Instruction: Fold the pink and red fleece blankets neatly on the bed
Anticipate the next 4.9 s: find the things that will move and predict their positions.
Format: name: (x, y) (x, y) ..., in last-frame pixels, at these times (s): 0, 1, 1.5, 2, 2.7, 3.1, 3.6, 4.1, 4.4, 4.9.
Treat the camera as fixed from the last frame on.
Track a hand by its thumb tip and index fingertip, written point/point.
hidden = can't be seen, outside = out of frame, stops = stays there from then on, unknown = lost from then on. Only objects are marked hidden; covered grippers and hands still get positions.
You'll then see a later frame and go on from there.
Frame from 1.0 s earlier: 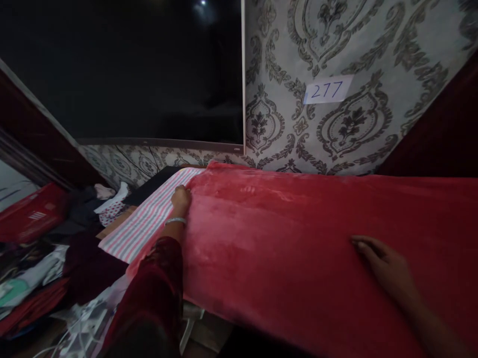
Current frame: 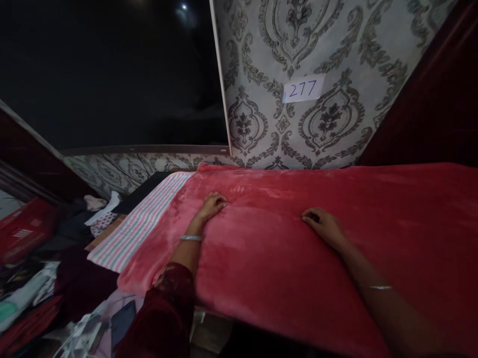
red fleece blanket: (310, 249) (315, 250) (314, 248) (313, 247) (312, 248) (312, 249) (303, 245) (296, 242) stops
left hand: (226, 204)/(225, 204) (217, 189)/(218, 191) (214, 186)/(214, 188) (213, 189)/(214, 190) (213, 190)/(214, 191) (213, 190)/(215, 190) (215, 201)/(217, 205) (188, 200)/(188, 192) (169, 198)/(174, 193) (220, 206)/(219, 204)
right hand: (303, 215)/(301, 216) (293, 220)/(292, 206) (301, 211)/(298, 216) (308, 207)/(304, 212) (291, 222)/(290, 206) (297, 215)/(290, 217) (308, 213)/(306, 218) (308, 215)/(305, 218) stops

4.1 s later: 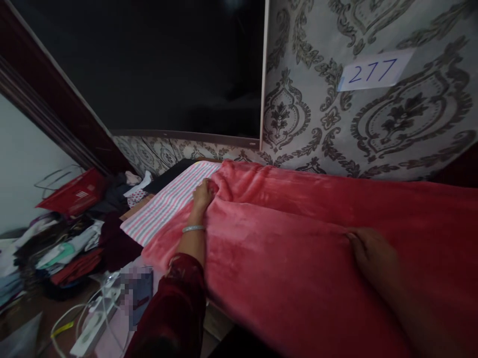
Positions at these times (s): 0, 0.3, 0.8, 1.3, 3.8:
red fleece blanket: (321, 259) (321, 257) (315, 259) (315, 256) (406, 307)
left hand: (209, 189)/(210, 181) (192, 184)/(197, 180) (240, 201)/(240, 199) (233, 190)/(233, 194) (249, 191)/(250, 192)
right hand: (347, 233)/(340, 234) (345, 233)/(338, 235) (348, 235)/(343, 237) (348, 234)/(343, 236) (339, 242)/(337, 252)

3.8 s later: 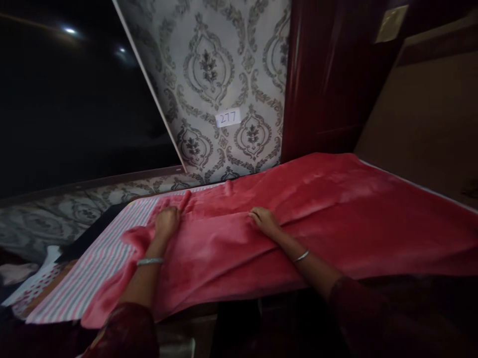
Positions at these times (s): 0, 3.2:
red fleece blanket: (280, 229) (235, 229)
right hand: (248, 214)/(250, 220) (392, 180)/(383, 176)

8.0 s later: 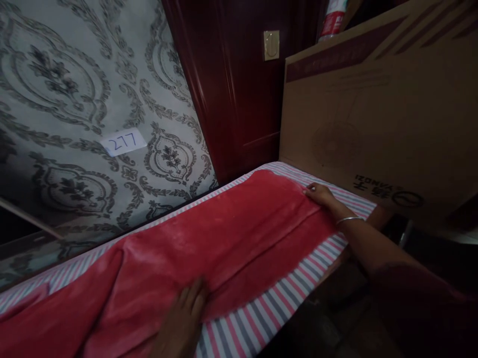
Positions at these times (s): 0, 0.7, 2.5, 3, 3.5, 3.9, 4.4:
red fleece blanket: (187, 268) (192, 258) (240, 243) (200, 266) (203, 265) (148, 318) (153, 324)
left hand: (186, 314)/(206, 292) (187, 302)/(198, 285) (238, 197)/(235, 193) (74, 325)/(77, 308) outside outside outside

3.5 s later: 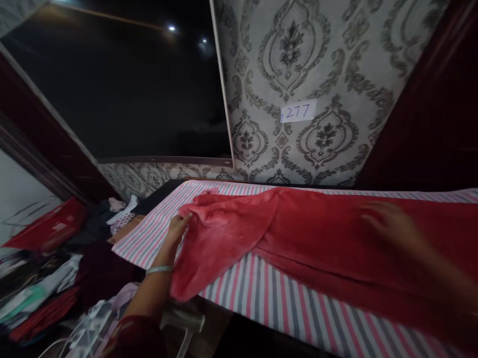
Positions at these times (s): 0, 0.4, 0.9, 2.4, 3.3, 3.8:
red fleece blanket: (329, 239) (319, 241) (320, 248) (328, 258) (321, 254) (358, 257)
left hand: (194, 211)/(192, 217) (192, 171)/(195, 177) (233, 230)/(233, 209) (199, 240)/(201, 239) (198, 238)/(202, 234) (183, 224)/(184, 222)
right hand: (356, 210)/(351, 208) (262, 195)/(254, 184) (239, 202)/(231, 200) (222, 225)/(215, 221) (218, 235)/(211, 231) (285, 254)/(274, 235)

